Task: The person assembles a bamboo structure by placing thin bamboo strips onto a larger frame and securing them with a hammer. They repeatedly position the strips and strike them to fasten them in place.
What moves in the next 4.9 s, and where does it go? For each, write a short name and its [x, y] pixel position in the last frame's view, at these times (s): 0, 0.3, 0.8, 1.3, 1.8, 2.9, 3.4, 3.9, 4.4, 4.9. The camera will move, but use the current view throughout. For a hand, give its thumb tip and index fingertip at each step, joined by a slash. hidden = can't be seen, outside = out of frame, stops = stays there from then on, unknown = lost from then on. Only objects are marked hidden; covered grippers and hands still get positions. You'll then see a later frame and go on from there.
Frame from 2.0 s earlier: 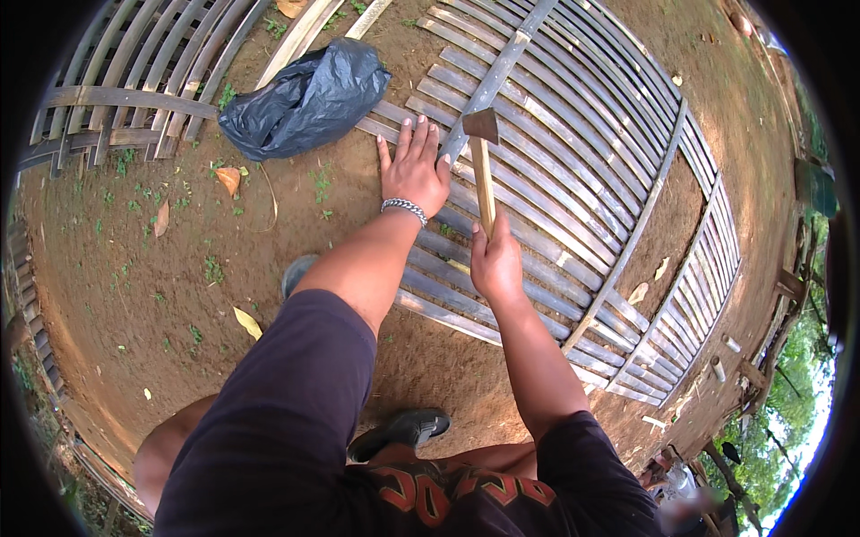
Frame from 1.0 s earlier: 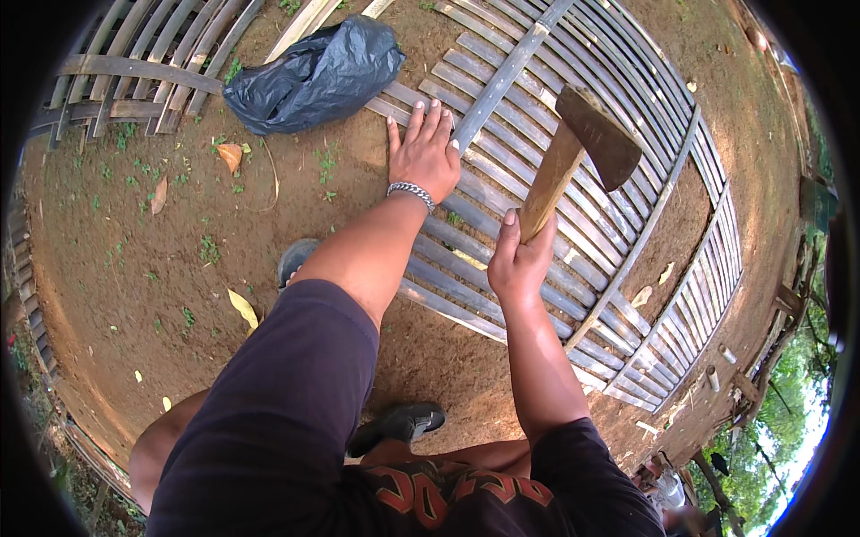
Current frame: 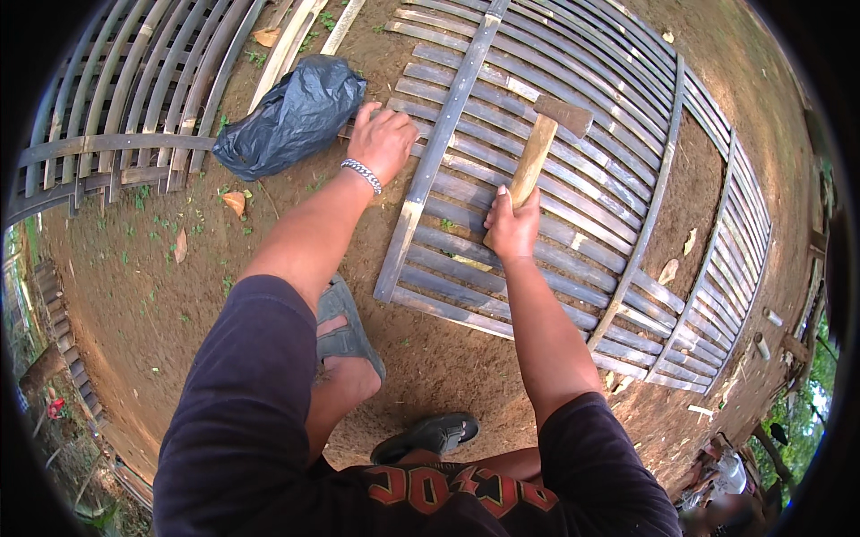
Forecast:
hatchet with wooden handle: [537, 150] [535, 151] [532, 149] [529, 149] [528, 149] [470, 156] [469, 157] [483, 155] [474, 163] [495, 169]
small metal nail: hidden [420, 135] [428, 130] [432, 124] [437, 130] [444, 132] [444, 136] [444, 132] hidden hidden
left hand: [409, 137]/[409, 135] [416, 137]/[416, 133] [430, 130]/[433, 124] [431, 127]/[430, 121] [433, 130]/[433, 122] [441, 137]/[439, 138] [441, 136]/[439, 137] [440, 138]/[435, 130] [428, 154]/[411, 124] [429, 153]/[413, 123]
right hand: [500, 187]/[510, 187] [499, 186]/[509, 187] [496, 186]/[508, 184] [494, 187]/[506, 186] [494, 188]/[506, 185] [487, 216]/[496, 184] [489, 214]/[496, 184] [491, 215]/[503, 185] [484, 218]/[496, 188] [481, 220]/[497, 194]

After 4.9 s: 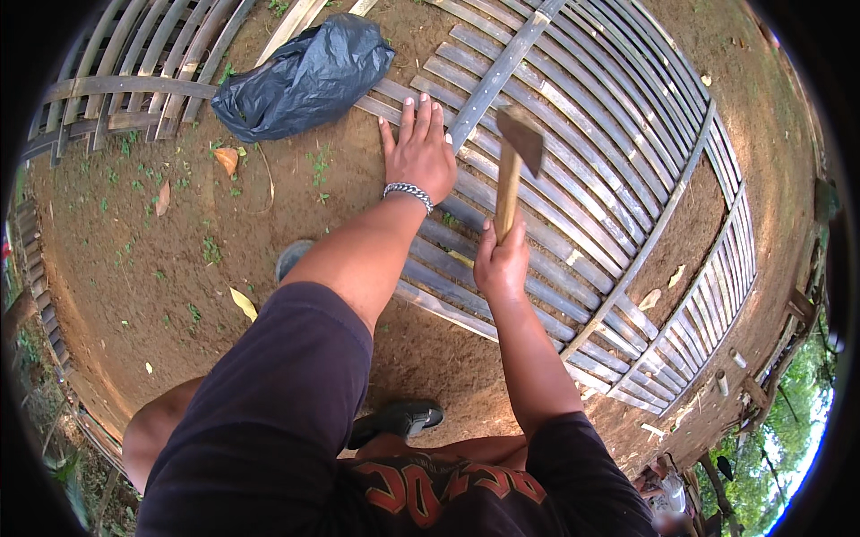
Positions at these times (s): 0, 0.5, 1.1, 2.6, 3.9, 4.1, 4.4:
hatchet with wooden handle: [509, 172] [503, 161] [489, 162] [551, 210] [537, 190] [536, 186] [545, 193]
right hand: [485, 221]/[506, 197] [477, 223]/[502, 200] [489, 222]/[506, 197] [510, 227]/[519, 227] [494, 222]/[506, 218] [495, 219]/[509, 215] [501, 222]/[511, 222]

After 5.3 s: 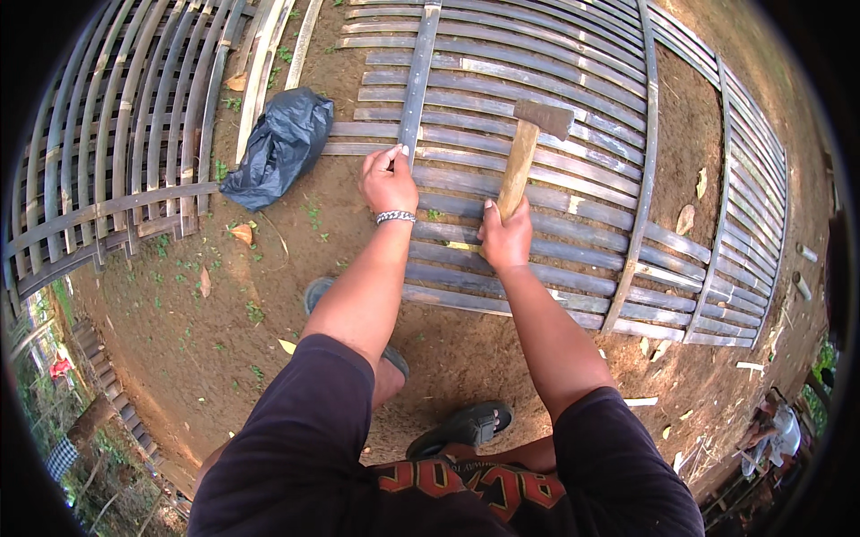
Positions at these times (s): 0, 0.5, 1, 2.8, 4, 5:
hatchet with wooden handle: [521, 158] [514, 155] [464, 170] [459, 163] [477, 167] [469, 162]
left hand: [401, 152]/[399, 149] [406, 154]/[405, 150] [411, 153]/[410, 153] [414, 160]/[407, 150] [411, 174]/[391, 149] [411, 174]/[391, 150]
right hand: [488, 201]/[501, 199] [486, 204]/[497, 203] [470, 223]/[480, 205] [477, 218]/[484, 188] [471, 217]/[482, 184] [469, 220]/[477, 200]

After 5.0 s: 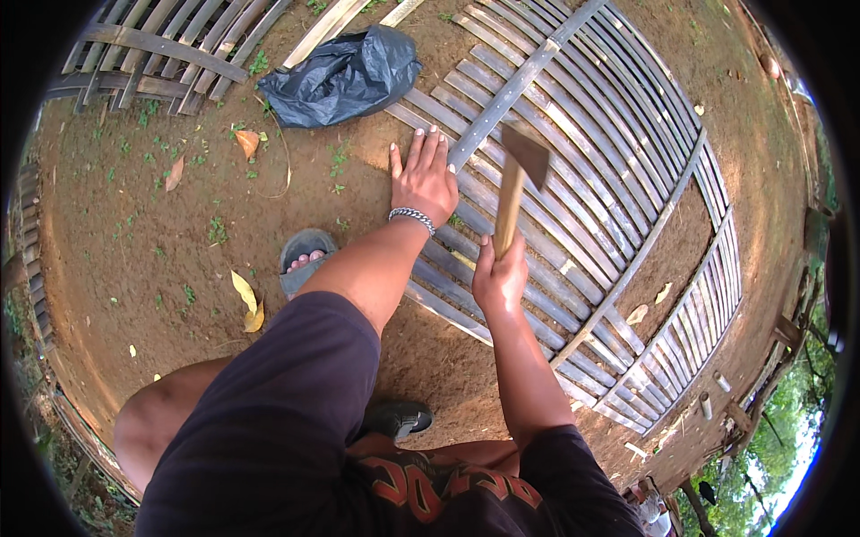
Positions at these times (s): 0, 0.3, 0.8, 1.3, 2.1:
hatchet with wooden handle: [512, 191] [489, 182] [507, 184] [512, 240] [396, 258]
left hand: [448, 170]/[441, 137] [448, 168]/[442, 137] [446, 170]/[440, 139] [444, 169]/[438, 137] [272, 61]/[268, 64]
right hand: [486, 239]/[500, 226] [481, 237]/[499, 224] [483, 236]/[497, 229] [495, 289]/[508, 277] [373, 341]/[406, 307]

